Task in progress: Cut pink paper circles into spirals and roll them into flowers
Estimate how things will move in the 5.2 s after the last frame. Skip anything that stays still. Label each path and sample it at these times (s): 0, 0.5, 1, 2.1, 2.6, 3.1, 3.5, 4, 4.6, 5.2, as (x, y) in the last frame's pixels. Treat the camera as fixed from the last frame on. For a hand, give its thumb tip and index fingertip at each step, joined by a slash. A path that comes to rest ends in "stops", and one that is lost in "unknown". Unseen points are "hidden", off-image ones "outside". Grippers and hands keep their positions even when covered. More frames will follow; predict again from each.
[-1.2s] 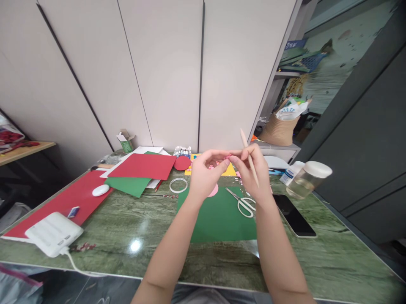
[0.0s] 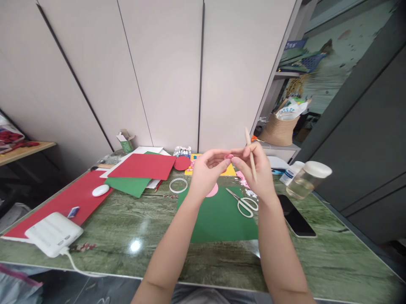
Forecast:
pointed wooden stick: (251, 155) (249, 157) (254, 156) (256, 156) (265, 152) (264, 153) (254, 156) stops
left hand: (233, 160)/(232, 154) (232, 159)/(225, 151) (235, 160)/(229, 151) (233, 161)/(229, 148) (234, 160)/(226, 147) (235, 161)/(226, 147) (234, 160)/(225, 148) (237, 163)/(229, 154) stops
right hand: (232, 161)/(245, 158) (231, 160)/(241, 163) (235, 159)/(247, 160) (235, 162)/(248, 164) (236, 160)/(252, 163) (235, 162)/(252, 159) (234, 161)/(246, 160) stops

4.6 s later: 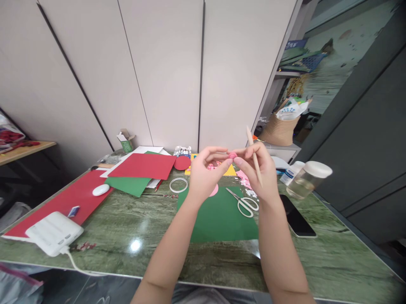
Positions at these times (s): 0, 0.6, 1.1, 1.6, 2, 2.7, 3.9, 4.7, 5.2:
small rolled pink paper flower: (233, 155) (231, 155) (229, 156) (226, 155) (228, 154) (229, 156) (223, 153) (237, 161) (237, 160)
pointed wooden stick: (255, 156) (255, 157) (251, 159) (249, 158) (250, 156) (254, 156) (269, 169) (258, 162) (256, 161)
left hand: (234, 160)/(227, 151) (235, 160)/(229, 153) (230, 160)/(226, 153) (229, 158)/(223, 150) (229, 158)/(227, 153) (230, 160)/(227, 154) (224, 156)/(221, 148) (242, 170)/(238, 154) (242, 165)/(237, 154)
right hand: (235, 161)/(246, 159) (234, 159)/(247, 160) (229, 161)/(243, 165) (231, 158)/(241, 164) (231, 158)/(242, 161) (232, 161)/(247, 160) (255, 158)/(248, 150) (236, 165)/(249, 162) (236, 164)/(248, 160)

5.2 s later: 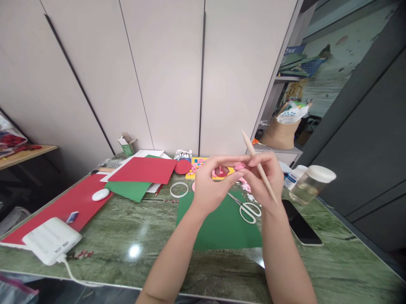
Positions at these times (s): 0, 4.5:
right hand: (238, 171)/(251, 167) (215, 185)/(217, 182)

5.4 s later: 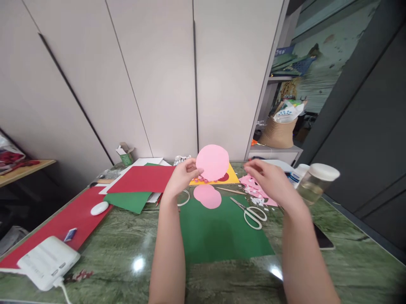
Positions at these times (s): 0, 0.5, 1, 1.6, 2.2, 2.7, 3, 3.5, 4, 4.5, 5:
white-handled scissors: (249, 214) (249, 213) (251, 203) (258, 177) stops
right hand: (246, 170)/(243, 171) (252, 215)/(253, 211) unknown

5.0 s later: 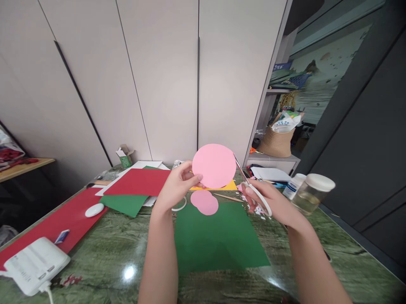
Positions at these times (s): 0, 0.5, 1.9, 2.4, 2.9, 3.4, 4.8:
right hand: (244, 188)/(249, 201) (243, 189)/(244, 197) (242, 191)/(245, 201) (242, 192)/(242, 201) (242, 192)/(240, 199) (241, 191)/(241, 200) (241, 191)/(244, 201)

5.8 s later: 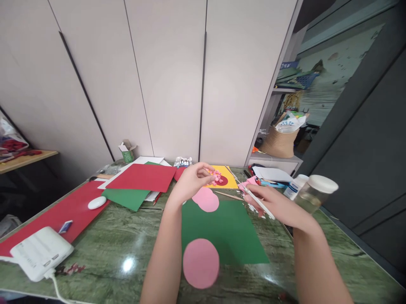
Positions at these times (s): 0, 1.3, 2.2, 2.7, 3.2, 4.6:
white-handled scissors: (252, 195) (179, 216) (235, 182) (271, 169) (252, 184) (256, 189)
pink paper circle: (201, 263) (170, 209) (217, 167) (228, 178) (224, 198) (215, 188)
left hand: (216, 178)/(215, 173) (146, 174)/(137, 168) (218, 165)/(217, 159) (226, 173)/(225, 168) (230, 186)/(231, 185) (217, 175)/(218, 167)
right hand: (243, 198)/(254, 208) (180, 218)/(183, 217) (231, 184)/(237, 181) (246, 175)/(259, 176) (238, 187)/(246, 186) (245, 195)/(250, 209)

